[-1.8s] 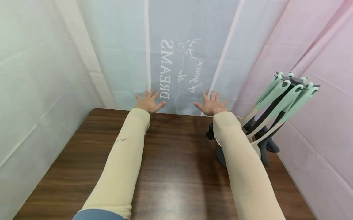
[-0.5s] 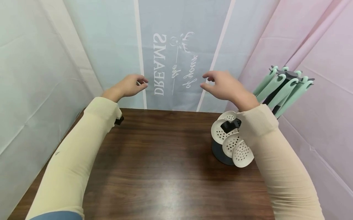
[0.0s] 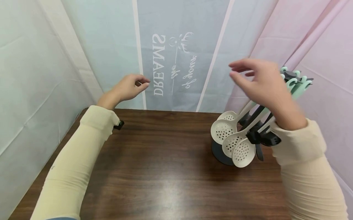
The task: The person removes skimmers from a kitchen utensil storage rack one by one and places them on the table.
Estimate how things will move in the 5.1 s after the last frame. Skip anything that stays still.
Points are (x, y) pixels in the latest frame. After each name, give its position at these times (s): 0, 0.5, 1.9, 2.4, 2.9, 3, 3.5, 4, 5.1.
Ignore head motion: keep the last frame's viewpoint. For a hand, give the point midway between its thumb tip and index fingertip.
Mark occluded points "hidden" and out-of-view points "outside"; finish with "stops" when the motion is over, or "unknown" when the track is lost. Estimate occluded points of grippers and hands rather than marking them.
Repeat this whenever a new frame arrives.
cream skimmer with mint handle: (244, 111) (244, 111) (244, 111) (244, 112) (242, 112) (242, 112) (240, 111) (237, 109) (234, 111)
dark gray rotating utensil rack: (253, 118) (253, 118) (251, 119) (248, 117) (247, 116) stops
left hand: (150, 83) (161, 84) (234, 106) (247, 115) (245, 117) (246, 117) (243, 118) (238, 117) (240, 115)
right hand: (233, 68) (310, 51) (316, 72) (311, 73) (309, 74) stops

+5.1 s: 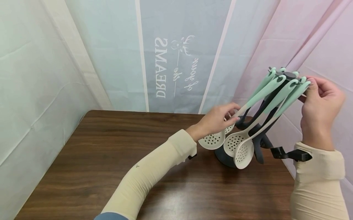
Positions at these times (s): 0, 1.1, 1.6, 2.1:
cream skimmer with mint handle: (239, 112) (239, 107) (224, 104) (210, 103)
left hand: (245, 116) (245, 111) (232, 106) (218, 100)

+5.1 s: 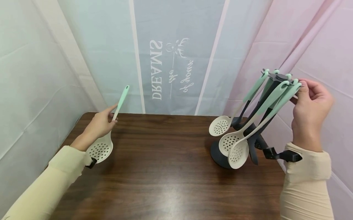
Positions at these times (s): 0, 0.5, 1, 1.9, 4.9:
cream skimmer with mint handle: (113, 121) (102, 125) (91, 129) (68, 149) (62, 162)
left hand: (118, 112) (106, 116) (95, 120) (71, 140) (94, 140)
right hand: (304, 78) (303, 78) (304, 79) (303, 79) (308, 72)

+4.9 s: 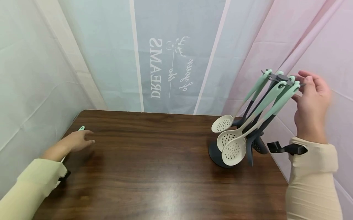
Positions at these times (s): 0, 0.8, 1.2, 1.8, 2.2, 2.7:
left hand: (92, 139) (126, 134) (151, 126) (185, 121) (199, 114) (217, 112)
right hand: (308, 73) (300, 77) stops

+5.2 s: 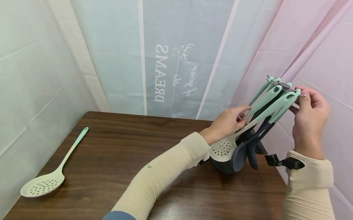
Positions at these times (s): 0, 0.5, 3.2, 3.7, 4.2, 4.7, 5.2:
cream skimmer with mint handle: (244, 118) (239, 114) (236, 120) (235, 117) (229, 116) (215, 112) hidden
left hand: (254, 114) (248, 109) (245, 116) (243, 115) (237, 114) (224, 108) unknown

